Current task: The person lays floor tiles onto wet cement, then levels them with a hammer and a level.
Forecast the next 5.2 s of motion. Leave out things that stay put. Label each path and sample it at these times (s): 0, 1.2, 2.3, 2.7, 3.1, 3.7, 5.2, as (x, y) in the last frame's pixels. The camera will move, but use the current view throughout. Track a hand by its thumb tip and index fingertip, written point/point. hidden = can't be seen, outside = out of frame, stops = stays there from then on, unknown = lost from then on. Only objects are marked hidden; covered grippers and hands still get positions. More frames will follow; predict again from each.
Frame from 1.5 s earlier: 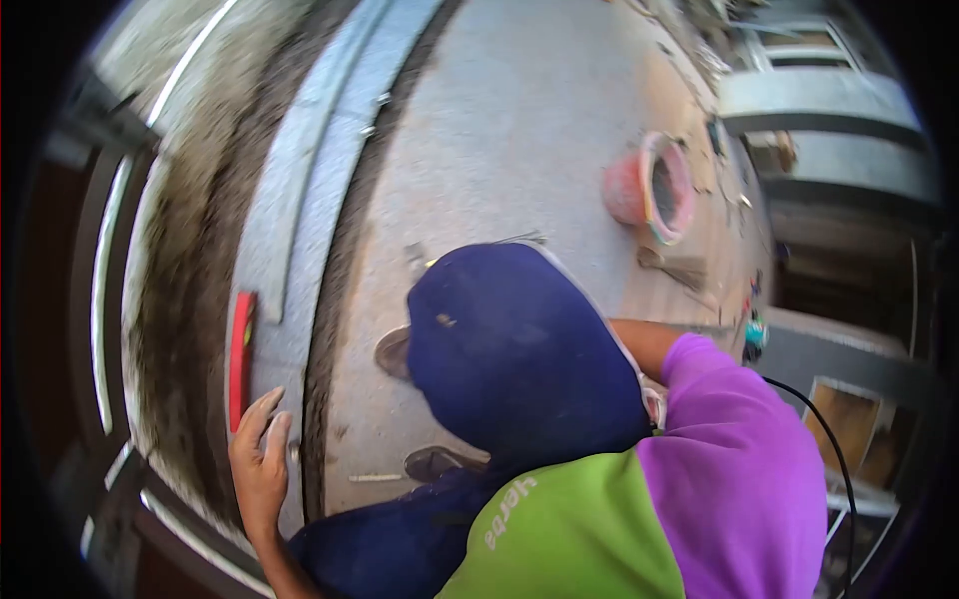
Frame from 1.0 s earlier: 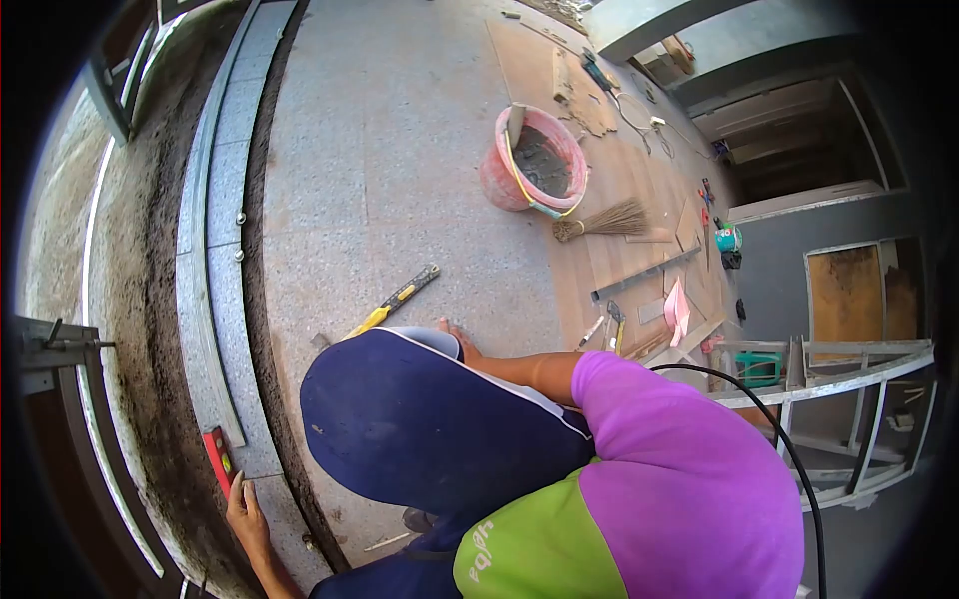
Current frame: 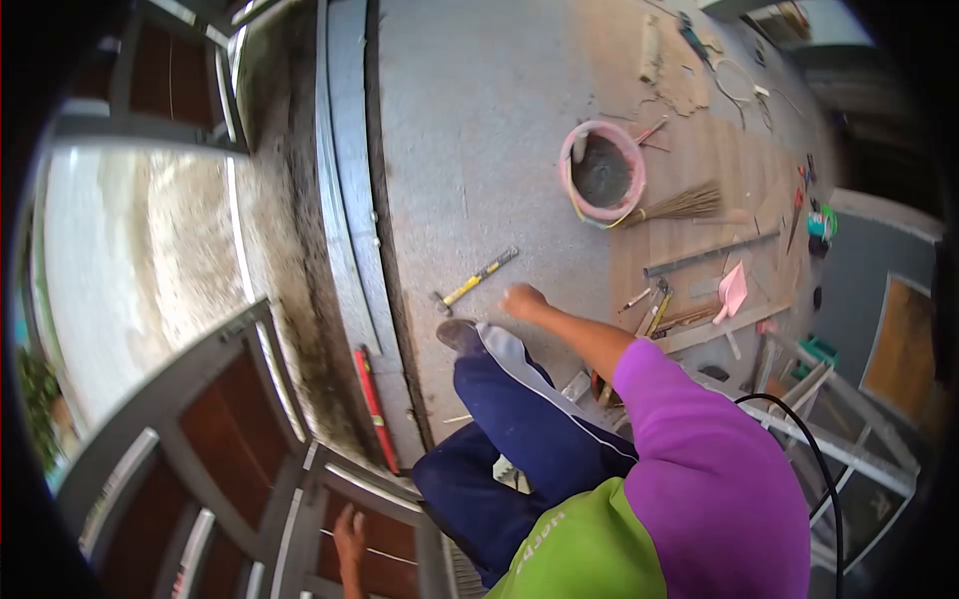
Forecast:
wooden plank: (649, 48) (649, 48) (667, 21) (649, 26) (631, 11) (694, 30) outside
straw hand broom: (674, 205) (674, 205) (674, 205) (674, 205) (659, 218) (730, 154) (739, 88)
left hand: (359, 517)/(349, 507) outside (655, 15)/(648, 10) (649, 14)/(642, 14) outside/(645, 2) (710, 4)/(703, 7) unknown
right hand: (500, 303)/(512, 303) (667, 68)/(665, 82) (657, 9)/(644, 18) (648, 14)/(631, 27) (650, 205)/(652, 229) (735, 136)/(731, 150) (780, 45)/(780, 66)

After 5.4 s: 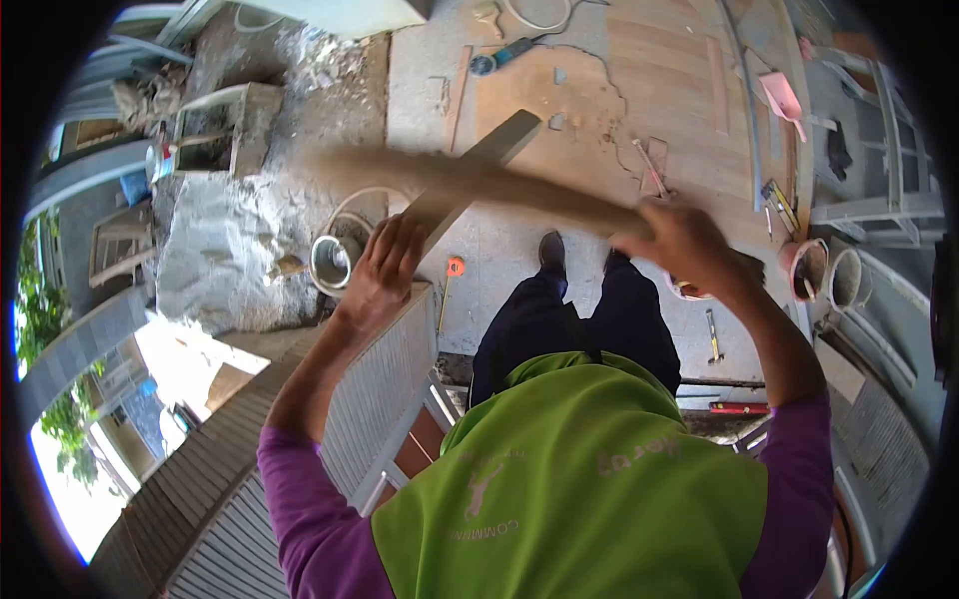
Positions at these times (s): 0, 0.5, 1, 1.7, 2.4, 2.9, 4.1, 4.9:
wooden plank: (462, 183) (435, 207) (560, 216) (812, 451) (773, 462) (773, 450) (762, 409) (760, 409)
straw hand broom: (524, 192) (541, 215) (595, 147) (595, 147) hidden hidden hidden hidden
left hand: (398, 265)/(417, 227) (370, 274)/(361, 256) (467, 271)/(466, 255) (793, 439)/(792, 424) (853, 363)/(851, 353) (839, 405)/(838, 398) (770, 401)/(768, 405) (775, 397)/(774, 403)
right hand: (625, 242)/(650, 221) (594, 257)/(614, 250) (623, 260)/(629, 256) (801, 450)/(794, 436) (760, 460)/(753, 461) (759, 448)/(753, 448) (744, 405)/(741, 404) (729, 410)/(729, 415)

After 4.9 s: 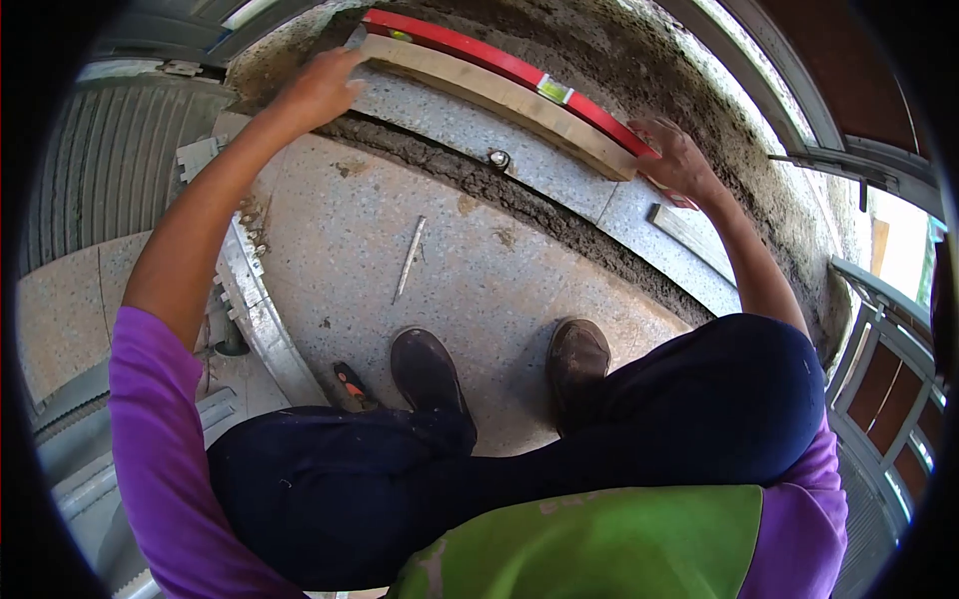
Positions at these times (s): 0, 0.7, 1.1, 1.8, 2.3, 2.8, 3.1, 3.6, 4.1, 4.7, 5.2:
red spirit level: (539, 84) (567, 59) (530, 76) (520, 85) stops
left hand: (358, 83)/(361, 55) (345, 46)/(340, 25) (329, 29)/outside (352, 48)/(373, 4) (358, 47)/(381, 4) (361, 51)/(372, 5) (360, 49)/(371, 4) (359, 53)/(374, 10) (349, 44)/(359, 23) (351, 48)/(360, 25) (352, 53)/(362, 19)
right hand: (640, 155)/(633, 120) (660, 151)/(667, 141) (648, 167)/(657, 157) (636, 169)/(640, 149) (633, 170)/(636, 143) (627, 167)/(634, 141) (627, 165)/(633, 141) (625, 164)/(631, 142) (627, 162)/(634, 150) stops

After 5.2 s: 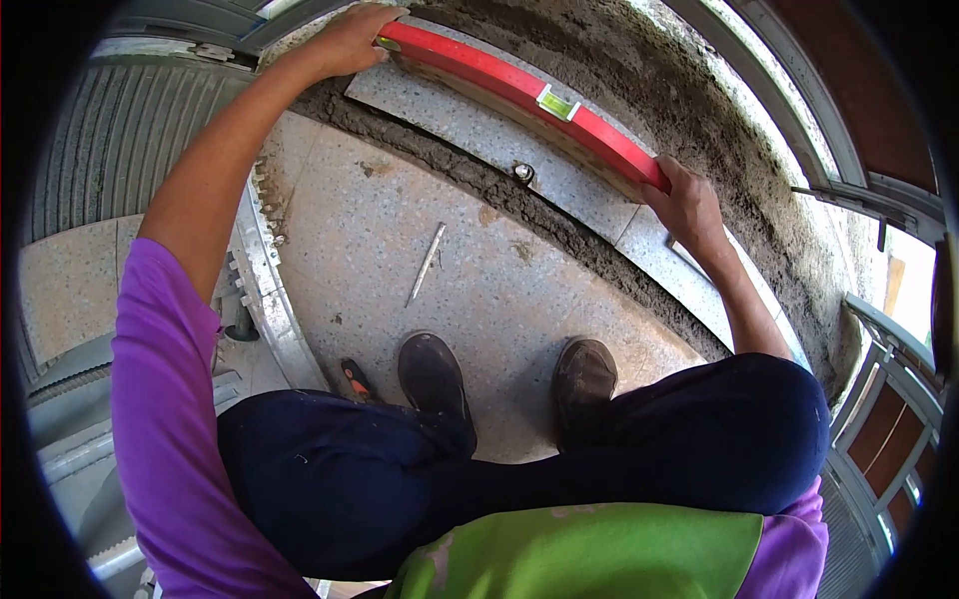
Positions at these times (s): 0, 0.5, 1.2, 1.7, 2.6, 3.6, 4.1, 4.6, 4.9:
red spirit level: (551, 100) (543, 98) (707, 169) (765, 257) (746, 265) (754, 272) stops
left hand: (384, 53)/(397, 20) (370, 44)/outside (468, 54)/(516, 14) (562, 89)/(611, 58) (488, 98)/(528, 47) (369, 141)/(387, 96) (366, 159)/(371, 119) (343, 219)/(345, 190) (371, 124)/(377, 97)
right hand: (651, 186)/(659, 177) (647, 183)/(654, 169) (759, 259)/(769, 249) (789, 332)/(799, 321) (784, 326)/(788, 313) (619, 268)/(628, 239) (611, 266)/(620, 239) (731, 301)/(739, 286) (729, 377)/(726, 385)

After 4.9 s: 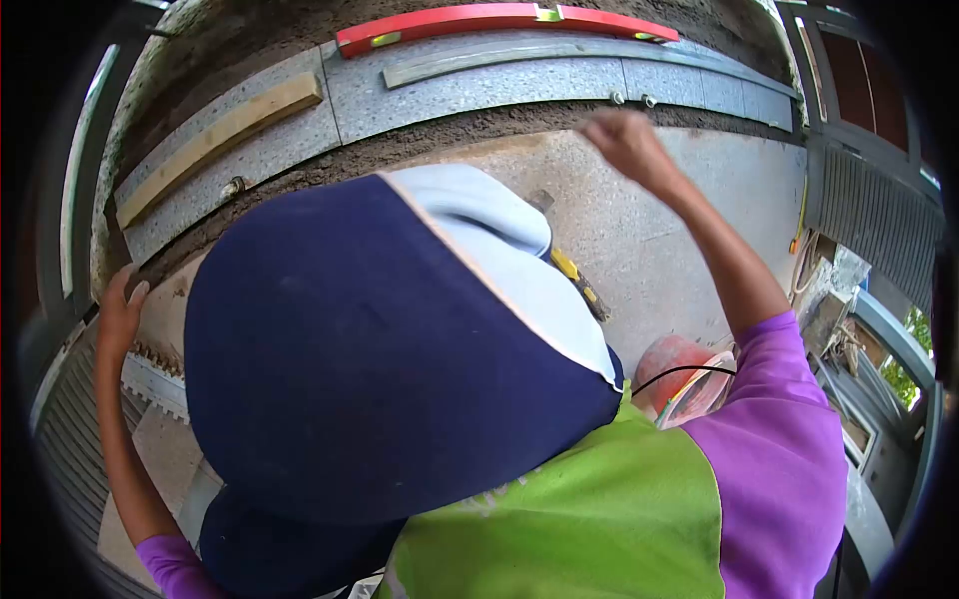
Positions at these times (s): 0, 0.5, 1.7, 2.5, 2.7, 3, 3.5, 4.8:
wooden plank: (214, 139) (214, 139) (195, 161) (176, 173) (173, 178) (174, 178) (175, 174) (169, 187)
yellow-handled hammer: (568, 268) hidden (199, 144) (156, 172) (146, 181) (144, 182) (125, 189) (130, 199)
left hand: (140, 285)/(132, 266) (140, 225)/(129, 186) (189, 183)/(182, 154) (171, 199)/(166, 171) (170, 200)/(166, 178) (172, 198)/(167, 174) (174, 194)/(169, 167) (162, 212)/(153, 183)
right hand: (579, 125)/(594, 135) (552, 213)/(553, 209) (232, 131)/(243, 114) (192, 160)/(199, 145) (182, 166)/(187, 152) (181, 166)/(185, 152) (160, 172)/(164, 156) (166, 185)/(168, 169)

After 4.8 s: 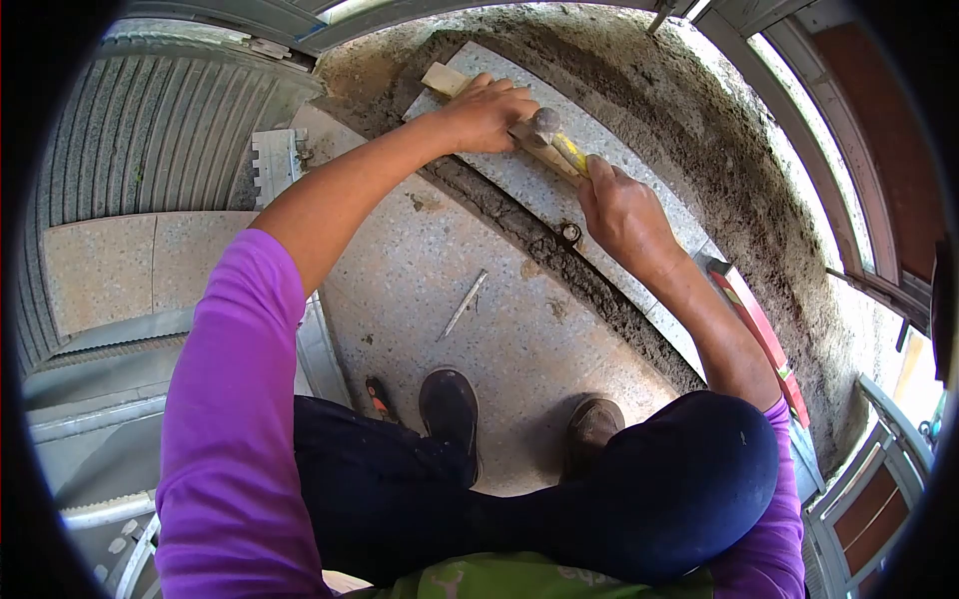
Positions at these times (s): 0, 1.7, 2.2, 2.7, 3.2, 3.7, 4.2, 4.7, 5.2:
wooden plank: (535, 142) hidden hidden (629, 226) (579, 173) (605, 203) (588, 189) (599, 185) (599, 185)
yellow-handled hammer: (586, 166) hidden hidden hidden (704, 286) (685, 270) (716, 301) (644, 411) (643, 409)

